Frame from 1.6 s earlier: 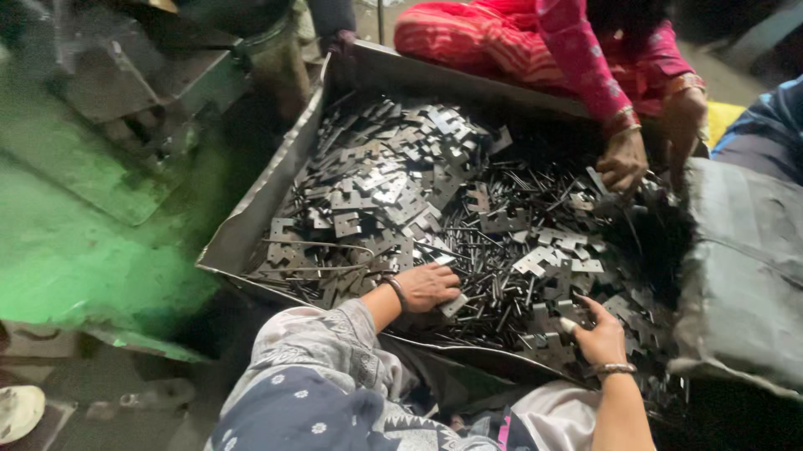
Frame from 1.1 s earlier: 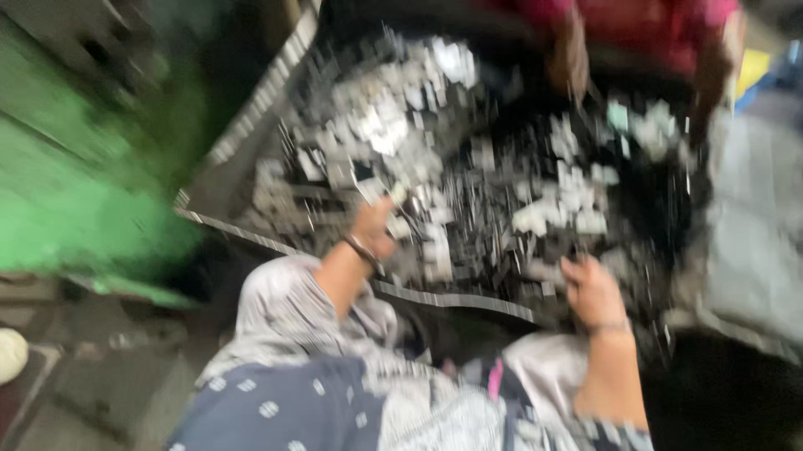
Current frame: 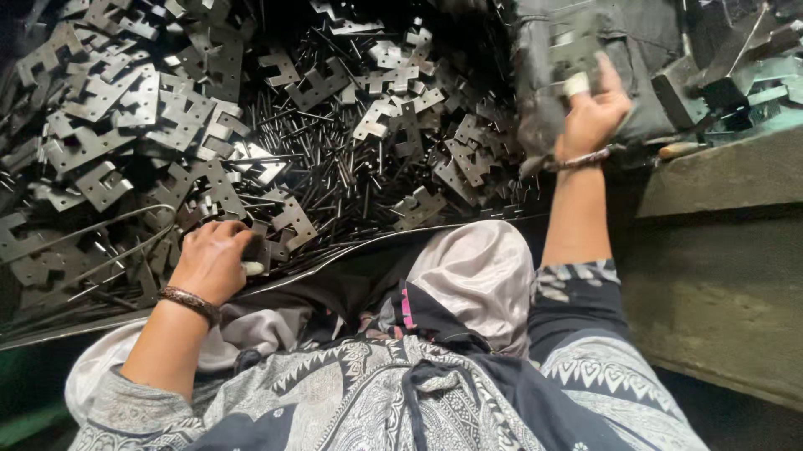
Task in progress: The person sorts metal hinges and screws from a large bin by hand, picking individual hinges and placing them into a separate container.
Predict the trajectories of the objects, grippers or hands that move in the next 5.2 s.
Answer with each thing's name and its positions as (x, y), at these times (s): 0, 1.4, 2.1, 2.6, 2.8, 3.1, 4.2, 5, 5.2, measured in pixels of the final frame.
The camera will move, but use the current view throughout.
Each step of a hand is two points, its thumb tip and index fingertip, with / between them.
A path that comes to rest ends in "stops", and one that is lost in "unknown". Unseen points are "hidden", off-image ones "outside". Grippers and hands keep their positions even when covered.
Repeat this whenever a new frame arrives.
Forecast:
notched metal hinge leaf: hidden (461, 117) (435, 106) (389, 136) (368, 140) (313, 210) (582, 53) stops
notched metal hinge leaf: hidden (165, 181) (265, 190) (170, 178) (257, 197) (300, 208) (572, 54) stops
notched metal hinge leaf: hidden hidden hidden hidden hidden hidden (455, 148) (422, 122) (423, 119)
notched metal hinge leaf: hidden hidden hidden hidden hidden hidden (272, 188) (209, 163) (279, 142)
left hand: (252, 261)/(257, 232) (202, 161)/(202, 150) (258, 191)/(263, 188) (231, 159)/(218, 148) (260, 165)/(265, 149) (294, 190)/(323, 187) (293, 201)/(277, 191) (164, 120)/(175, 81) (272, 160)/(271, 129)
right hand: (573, 77)/(595, 49) (470, 111)/(475, 109) (446, 124)/(446, 103) (399, 144)/(393, 121) (384, 161)/(376, 119) (339, 220)/(310, 188) (461, 160)/(457, 136) (431, 139)/(429, 117) (431, 139)/(431, 116)

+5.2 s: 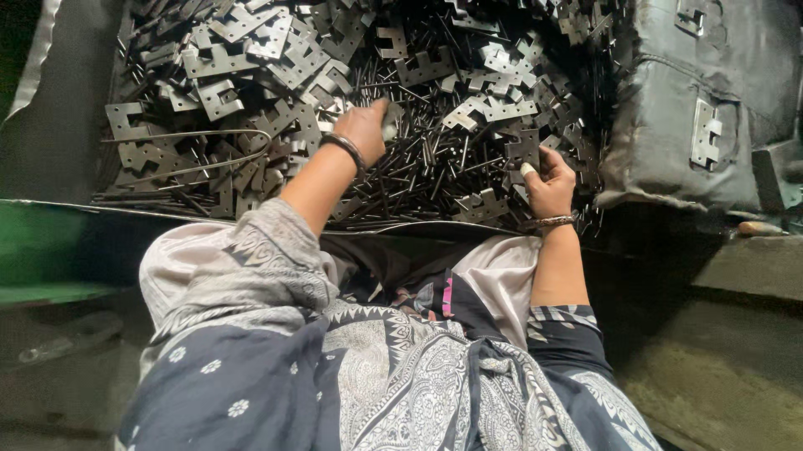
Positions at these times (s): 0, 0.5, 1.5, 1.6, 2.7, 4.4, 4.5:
notched metal hinge leaf: (523, 148) (536, 142) (676, 105) (738, 152) hidden hidden hidden
notched metal hinge leaf: (389, 123) (336, 98) (658, 102) (733, 150) hidden hidden hidden
left hand: (377, 136)/(387, 110) (353, 99)/(353, 78) (342, 204)/(321, 165) (348, 203)/(325, 159) (369, 167)/(385, 165) (280, 177)/(280, 169) (281, 179)/(278, 161)
right hand: (524, 168)/(532, 147) (527, 163)/(539, 142) (664, 160)/(703, 115) (713, 150)/(757, 108) (548, 150)/(561, 144) (693, 118)/(713, 97) unknown

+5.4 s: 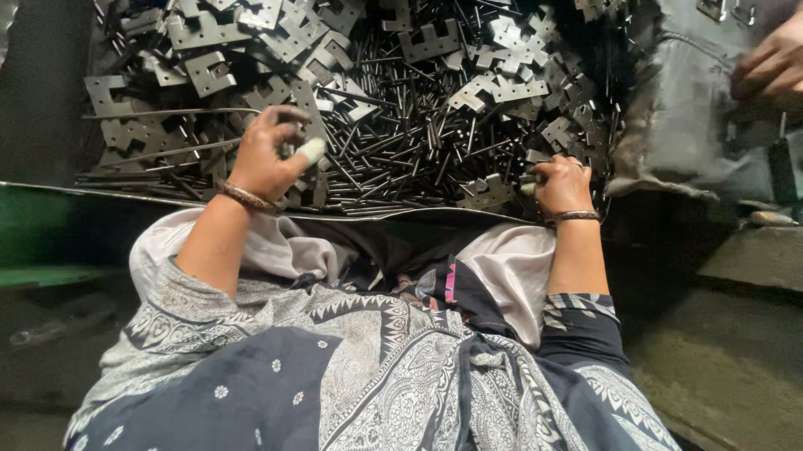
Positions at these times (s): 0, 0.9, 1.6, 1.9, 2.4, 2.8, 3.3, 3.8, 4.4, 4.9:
notched metal hinge leaf: (537, 175) (516, 141) (417, 151) (746, 71) (720, 100) (720, 100) (720, 100) (720, 100) hidden hidden
notched metal hinge leaf: hidden (317, 117) (402, 156) (736, 74) (708, 98) (708, 98) (708, 98) (708, 98) hidden hidden
notched metal hinge leaf: (484, 193) (484, 193) (484, 193) (484, 193) (484, 183) (480, 180) (562, 127) (501, 143) (505, 108) (738, 98)
notched metal hinge leaf: hidden hidden hidden hidden (357, 139) (358, 113) (395, 152) (341, 143) (490, 113) (724, 96)
left hand: (315, 151)/(301, 137) (351, 127)/(351, 125) (388, 164)/(384, 136) (286, 154)/(287, 145) (353, 133)/(354, 129) (374, 127)/(364, 111) (372, 156)/(372, 154) (359, 128)/(364, 123) (387, 159)/(371, 133) (323, 157)/(306, 114)
right hand: (538, 186)/(532, 170) (538, 150)/(552, 124) (459, 162)/(456, 127) (727, 112)/(751, 71) (501, 179)/(502, 149) (516, 177)/(512, 162) (558, 162)/(579, 117) (504, 152)/(503, 133) (520, 123)/(528, 93) (646, 113)/(651, 88)

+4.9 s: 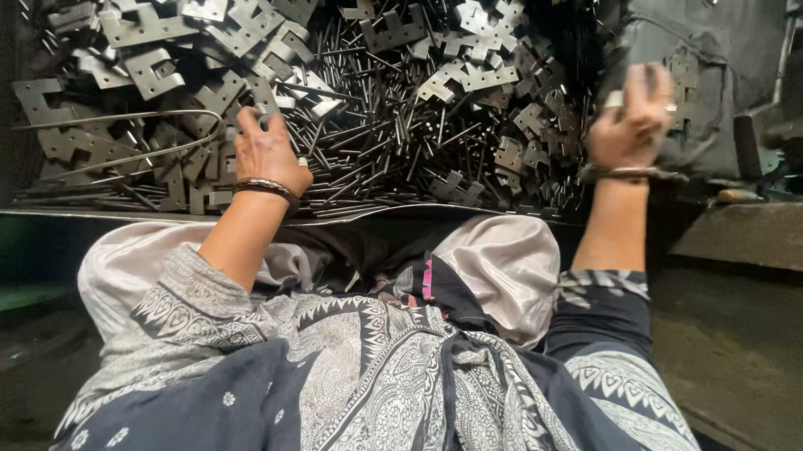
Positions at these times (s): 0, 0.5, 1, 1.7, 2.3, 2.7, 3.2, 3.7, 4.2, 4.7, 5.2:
notched metal hinge leaf: (457, 189) (460, 180) (553, 149) (501, 133) (448, 142) (762, 88) (713, 100) stops
notched metal hinge leaf: (261, 100) (358, 101) (355, 112) (276, 117) (431, 148) (753, 89) (699, 98) stops
notched metal hinge leaf: hidden hidden hidden hidden hidden hidden hidden (522, 130) (534, 127) (497, 115) (489, 134)
notched metal hinge leaf: hidden hidden hidden hidden hidden hidden hidden (229, 102) (333, 160) (345, 127) (332, 155)
left hand: (301, 165)/(280, 121) (311, 120)/(307, 102) (356, 122)/(350, 109) (288, 78)/(292, 77) (389, 181)/(373, 155) (259, 182)/(272, 169) (281, 182)/(287, 161) (196, 96)/(223, 82) (329, 167)/(330, 165) (348, 136)/(346, 121) (348, 154)/(359, 135)
right hand: (620, 106)/(624, 81) (460, 190)/(461, 170) (579, 125)/(548, 111) (495, 141)/(502, 108) (465, 161)/(462, 123) (730, 111)/(777, 72) (653, 111)/(662, 85) (526, 127)/(530, 117) (545, 116)/(559, 103) (547, 121)/(554, 109) (516, 161)/(511, 132)

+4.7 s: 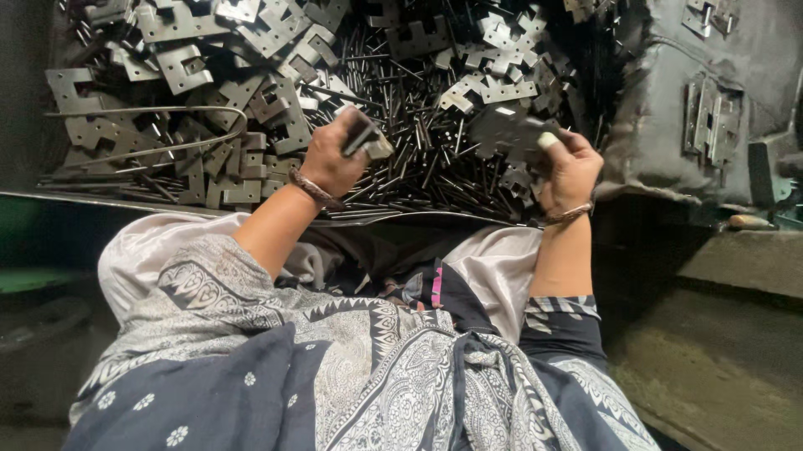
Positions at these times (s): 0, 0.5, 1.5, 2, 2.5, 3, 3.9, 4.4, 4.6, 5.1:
notched metal hinge leaf: (508, 133) (501, 149) (612, 133) (714, 132) stops
notched metal hinge leaf: (364, 134) (350, 160) (594, 127) (687, 124) stops
notched metal hinge leaf: hidden hidden (501, 196) (501, 196) (479, 186) (537, 127) (437, 109) (402, 144) (461, 155) (573, 142)
notched metal hinge leaf: hidden hidden hidden hidden (321, 86) (294, 127) (279, 119) (364, 149) (446, 157) (553, 137)
left hand: (366, 143)/(366, 128) (366, 160)/(377, 143) (319, 161)/(318, 118) (339, 175)/(343, 159) (308, 125)/(299, 99) (315, 127)/(324, 124) (311, 132)/(310, 82) (388, 162)/(384, 143) (352, 162)/(350, 153) (334, 204)/(351, 193)
right hand: (556, 141)/(563, 131) (525, 176)/(521, 149) (602, 151)/(622, 121) (633, 153)/(658, 120) (500, 175)/(500, 148) (535, 155)/(541, 130) (445, 136)/(441, 103) (413, 182)/(411, 143) (466, 175)/(460, 139) (553, 162)/(566, 128)

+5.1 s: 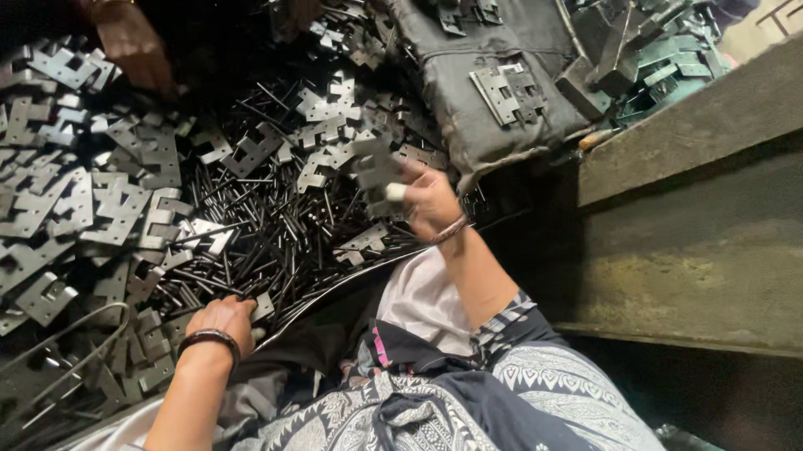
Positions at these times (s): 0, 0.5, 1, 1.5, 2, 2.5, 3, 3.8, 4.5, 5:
notched metal hinge leaf: (386, 175) (531, 93) (502, 87) (502, 87) (502, 87) hidden hidden hidden hidden hidden
notched metal hinge leaf: (370, 179) (525, 96) (493, 90) (493, 90) (493, 90) hidden hidden hidden hidden hidden
notched metal hinge leaf: (260, 308) (244, 302) (136, 304) (161, 299) (211, 299) (169, 314) (395, 115) (424, 99) stops
notched metal hinge leaf: hidden hidden (317, 146) (317, 145) (160, 319) (160, 321) (404, 108) (430, 100) stops
notched metal hinge leaf: (363, 244) (363, 244) (363, 244) (363, 244) (363, 244) (363, 244) (363, 244) (349, 245) (352, 211) (347, 192)
notched metal hinge leaf: hidden hidden hidden hidden hidden hidden (149, 310) (90, 312) (155, 297) (186, 290)
left hand: (239, 327)/(253, 306) (244, 306)/(243, 281) (148, 283)/(149, 259) (188, 272)/(188, 250) (247, 269)/(262, 243) (218, 273)/(248, 248) (153, 344)/(158, 337) (19, 317)/(68, 286) (257, 277)/(255, 277) (186, 303)/(178, 286)
right hand: (395, 190)/(390, 156) (544, 98)/(543, 87) (353, 156)/(322, 138) (349, 125)/(341, 112) (274, 259)/(235, 254) (266, 293)/(227, 273) (429, 135)/(430, 101) (370, 230)/(362, 212) (380, 198)/(379, 193) (365, 210)/(352, 192)

